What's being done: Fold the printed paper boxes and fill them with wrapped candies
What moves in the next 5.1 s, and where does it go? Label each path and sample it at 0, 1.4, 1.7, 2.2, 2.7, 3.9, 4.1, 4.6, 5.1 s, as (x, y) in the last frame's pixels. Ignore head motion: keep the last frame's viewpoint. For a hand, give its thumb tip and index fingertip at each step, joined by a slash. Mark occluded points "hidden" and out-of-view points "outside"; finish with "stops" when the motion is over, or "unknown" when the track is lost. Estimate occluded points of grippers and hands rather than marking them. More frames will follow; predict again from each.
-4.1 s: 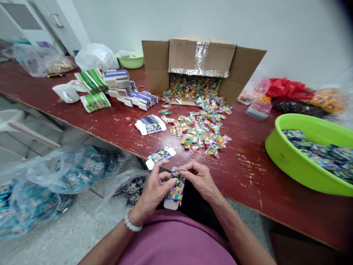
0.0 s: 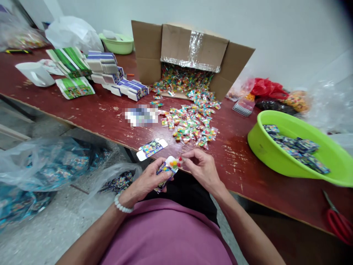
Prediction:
dark printed paper box: (165, 174) (157, 180) (151, 179) hidden hidden hidden hidden hidden hidden
dark printed paper box: (152, 149) (152, 149) (152, 149) (151, 149) (153, 158) (155, 177) (156, 176) (155, 172) (158, 167)
left hand: (175, 172)/(175, 168) (157, 157)/(168, 159) (154, 161)/(159, 159) (147, 153)/(139, 144) (154, 159)/(145, 160) (166, 191)/(164, 189) (166, 190)/(164, 187) (169, 176)/(166, 175) (158, 167)/(152, 155)
right hand: (182, 159)/(181, 161) (163, 167)/(163, 170) (148, 189)/(152, 168) (163, 150)/(163, 145) (159, 154)/(161, 150) (163, 182)/(159, 169) (165, 181)/(160, 163) (162, 170)/(161, 163) (164, 161)/(166, 154)

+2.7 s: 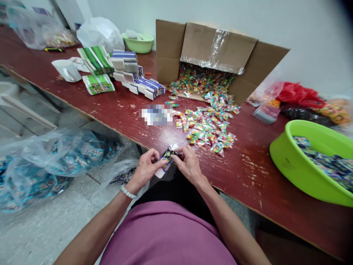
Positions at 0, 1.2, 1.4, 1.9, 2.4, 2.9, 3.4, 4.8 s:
dark printed paper box: (167, 160) (170, 182) (172, 181) (171, 176) (174, 171) (174, 182) (169, 180) (167, 184)
left hand: (168, 161)/(159, 161) (182, 197)/(179, 194) (182, 197)/(179, 192) (184, 182)/(180, 179) (173, 171)/(168, 156) (175, 172)/(172, 169) (171, 162)/(176, 166) (170, 178)/(168, 175)
right hand: (173, 156)/(175, 152) (178, 187)/(174, 173) (180, 186)/(176, 167) (177, 174)/(176, 167) (180, 164)/(181, 157) (179, 166)/(179, 160) (179, 164)/(175, 166) (194, 138)/(190, 137)

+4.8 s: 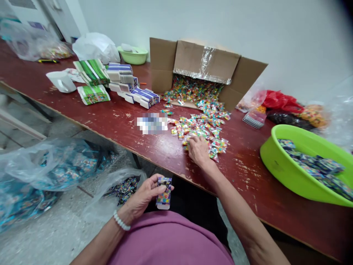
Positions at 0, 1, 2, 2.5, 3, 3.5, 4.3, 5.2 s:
dark printed paper box: (164, 193) (160, 189) (160, 190) (160, 190) (133, 182) hidden hidden hidden
dark printed paper box: hidden hidden hidden hidden hidden hidden (165, 158) (163, 173)
wrapped colorful candy: (186, 143) (175, 177) hidden hidden hidden hidden hidden hidden
left hand: (167, 187)/(165, 183) (165, 194)/(170, 182) (161, 166)/(172, 170) (161, 165)/(172, 173) (134, 170)/(138, 168) (154, 131)/(152, 124) (162, 156)/(154, 155) (163, 161)/(174, 171)
right hand: (189, 145)/(185, 143) (181, 174)/(177, 175) (167, 177)/(164, 180) (166, 175)/(162, 175) (161, 177)/(158, 170) (170, 164)/(168, 164) (175, 155)/(176, 149) (172, 165)/(178, 167)

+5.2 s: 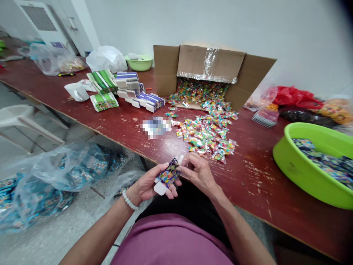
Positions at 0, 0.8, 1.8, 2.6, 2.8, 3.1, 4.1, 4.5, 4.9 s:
dark printed paper box: (168, 175) (174, 166) (176, 178) (180, 175) (180, 177) (180, 186) (176, 186) (175, 189) (174, 185)
left hand: (168, 163)/(179, 173) (165, 138)/(166, 134) (183, 197)/(188, 184) (183, 181)/(175, 160) (184, 181)/(178, 159) (184, 175)/(181, 169) (176, 167)/(185, 181) (178, 169)/(185, 179) (176, 166)/(184, 169)
right hand: (178, 167)/(183, 169) (183, 162)/(186, 165) (180, 187)/(180, 180) (189, 168)/(190, 163) (188, 169)/(188, 161) (187, 169)/(187, 166) (183, 173)/(183, 174) (183, 175)/(183, 176) (180, 175)/(176, 175)

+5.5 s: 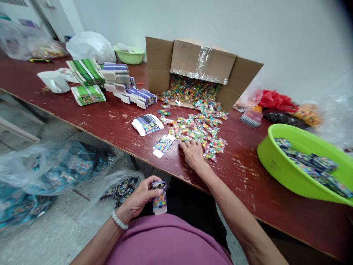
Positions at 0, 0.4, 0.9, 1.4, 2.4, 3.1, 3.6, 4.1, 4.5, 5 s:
dark printed paper box: (159, 197) (148, 200) (162, 188) (161, 191) (168, 202) (164, 201) (163, 199) (144, 189) hidden hidden
dark printed paper box: (164, 144) (164, 144) (164, 144) (164, 144) (164, 144) (164, 144) (164, 144) (164, 144) (161, 153) (146, 172)
wrapped colorful candy: hidden (181, 153) (171, 171) (176, 174) hidden hidden hidden hidden hidden hidden
left hand: (165, 190)/(162, 184) (146, 203)/(149, 198) (166, 190)/(169, 178) (165, 194)/(169, 181) (172, 187)/(176, 187) (165, 175)/(172, 186) (160, 173)/(175, 184) (146, 173)/(150, 172) (127, 171)/(128, 173) (155, 180)/(158, 176)
right hand: (186, 148)/(179, 144) (185, 150)/(183, 150) (176, 169)/(177, 169) (185, 172)/(183, 177) (172, 191)/(171, 186) (173, 191)/(167, 186) (168, 184)/(166, 185) (155, 183)/(155, 175) (156, 168)/(153, 162) (151, 196)/(149, 187)

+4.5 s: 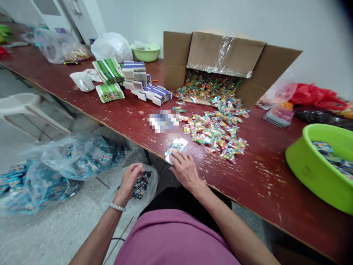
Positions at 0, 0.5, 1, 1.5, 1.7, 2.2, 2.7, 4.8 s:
dark printed paper box: (176, 149) (162, 167) (175, 181) (174, 177) (177, 180) (180, 176) (180, 187) (164, 197)
left hand: (144, 164)/(144, 166) (171, 175)/(174, 171) (186, 200)/(186, 194) (188, 190)/(184, 185) (191, 185)/(188, 185) (185, 179)/(173, 157) (183, 178)/(181, 172) (163, 198)/(164, 191)
right hand: (171, 164)/(168, 158) (168, 191)/(167, 182) (183, 181)/(182, 182) (186, 187)/(181, 175) (186, 175)/(186, 174) (188, 170)/(191, 157) (186, 173)/(187, 166) (229, 157)/(227, 156)

